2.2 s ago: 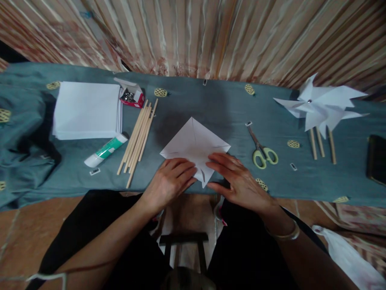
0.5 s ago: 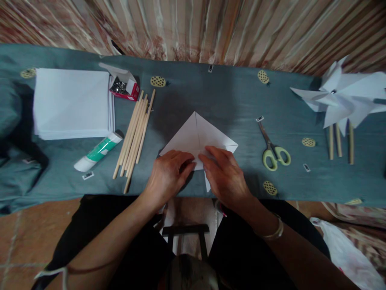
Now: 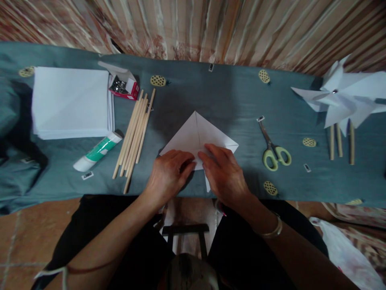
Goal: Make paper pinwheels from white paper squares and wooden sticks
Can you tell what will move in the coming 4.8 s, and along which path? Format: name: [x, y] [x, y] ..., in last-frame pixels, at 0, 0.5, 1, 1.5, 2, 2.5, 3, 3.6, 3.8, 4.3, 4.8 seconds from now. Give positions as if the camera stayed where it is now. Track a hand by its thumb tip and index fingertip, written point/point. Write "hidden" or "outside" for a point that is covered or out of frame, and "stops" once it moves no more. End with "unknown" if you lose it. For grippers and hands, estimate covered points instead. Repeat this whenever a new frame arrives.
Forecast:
white paper square with diagonal slits (pinwheel in progress): [199, 147] [198, 147] [200, 148] [202, 153] [200, 157] stops
left hand: [194, 162]/[194, 162] [194, 162]/[194, 163] [195, 164]/[196, 159] [192, 171]/[195, 161] [189, 166]/[189, 154] [189, 163]/[190, 159] [190, 161]/[192, 157] [189, 160]/[192, 151] [189, 160]/[193, 151] [196, 161]/[198, 161] [198, 162]/[195, 164]
right hand: [206, 166]/[196, 155] [207, 164]/[196, 153] [229, 143]/[223, 127] [230, 153]/[223, 142] [227, 170]/[221, 156] [220, 171]/[210, 161] [214, 171]/[205, 161] [212, 171]/[202, 159] [211, 171]/[197, 159] [209, 164]/[195, 158] [209, 162]/[195, 159]

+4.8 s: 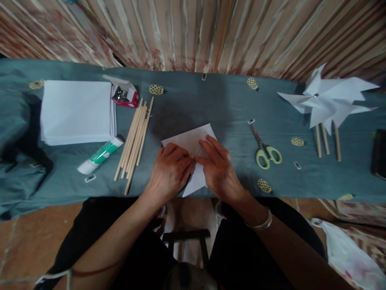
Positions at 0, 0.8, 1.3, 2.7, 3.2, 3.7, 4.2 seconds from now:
white paper square with diagonal slits (pinwheel in progress): [197, 156] [193, 163] stops
left hand: [195, 163]/[193, 165] [192, 167]/[191, 163] [202, 197]/[201, 183] [196, 194]/[198, 189] [192, 189]/[196, 181] stops
right hand: [205, 162]/[192, 160] [225, 173]/[214, 161] [222, 185]/[206, 175] [218, 186]/[208, 177] [206, 178]/[201, 180] [203, 172]/[198, 176] [202, 170]/[198, 174]

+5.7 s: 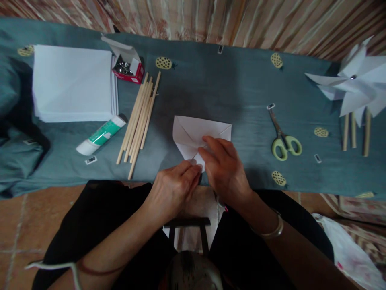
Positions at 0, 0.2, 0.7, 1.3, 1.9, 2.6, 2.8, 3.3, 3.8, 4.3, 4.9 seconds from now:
left hand: [198, 174]/[200, 171] [198, 173]/[199, 174] [197, 173]/[198, 173] [199, 176]/[199, 170] [179, 163]/[186, 156] [200, 185]/[203, 183] [197, 184]/[200, 182] [197, 190]/[213, 177] [198, 189]/[208, 181] [198, 186]/[207, 178] [197, 185]/[207, 179]
right hand: [205, 158]/[197, 152] [201, 157]/[196, 153] [200, 160]/[191, 153] [229, 136]/[218, 119] [238, 155]/[227, 148] [235, 174]/[216, 166] [237, 171]/[219, 164] [212, 167]/[209, 163] [209, 168]/[202, 166] [208, 166]/[201, 164] [207, 167]/[196, 164]

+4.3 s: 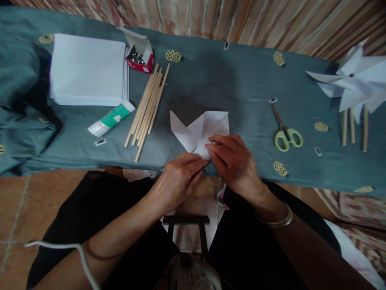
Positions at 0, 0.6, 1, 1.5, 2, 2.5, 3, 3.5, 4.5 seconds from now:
left hand: [202, 169]/[211, 163] [201, 168]/[211, 163] [201, 169]/[210, 163] [201, 170]/[210, 165] [201, 170]/[208, 167] [203, 169]/[211, 164] [203, 169]/[208, 167] [201, 168]/[208, 160] [185, 151]/[193, 140]
right hand: [212, 150]/[205, 150] [211, 152]/[200, 149] [210, 151]/[197, 148] [207, 152]/[195, 147] [207, 156]/[198, 148] [212, 154]/[202, 144] [207, 154]/[193, 139] [229, 124]/[228, 99] [243, 136]/[239, 124]

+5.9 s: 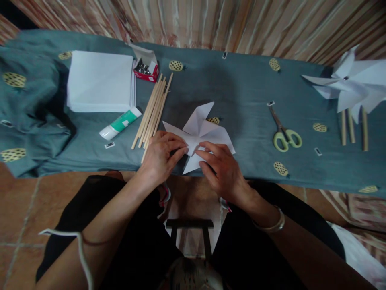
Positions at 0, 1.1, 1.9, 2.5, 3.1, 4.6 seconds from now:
left hand: [188, 148]/[188, 151] [190, 142]/[188, 146] [190, 141]/[189, 144] [191, 140]/[189, 144] [190, 141]/[188, 144] [197, 143]/[198, 145]
right hand: [203, 162]/[192, 153] [204, 159]/[197, 148] [203, 159]/[197, 147] [205, 155]/[198, 144] [203, 148]/[198, 140] [239, 146]/[230, 146]

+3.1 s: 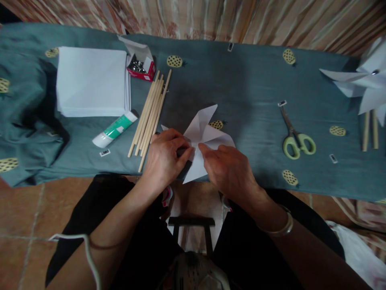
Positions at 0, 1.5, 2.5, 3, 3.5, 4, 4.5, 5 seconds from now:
left hand: [191, 148]/[189, 150] [198, 151]/[200, 152] [203, 158]/[198, 151] stops
right hand: [205, 156]/[199, 146] [245, 155]/[235, 154] [233, 165]/[230, 159] [236, 161]/[229, 156] [221, 156]/[214, 156] [211, 148]/[208, 149] [208, 145]/[205, 149] [208, 144]/[204, 149]

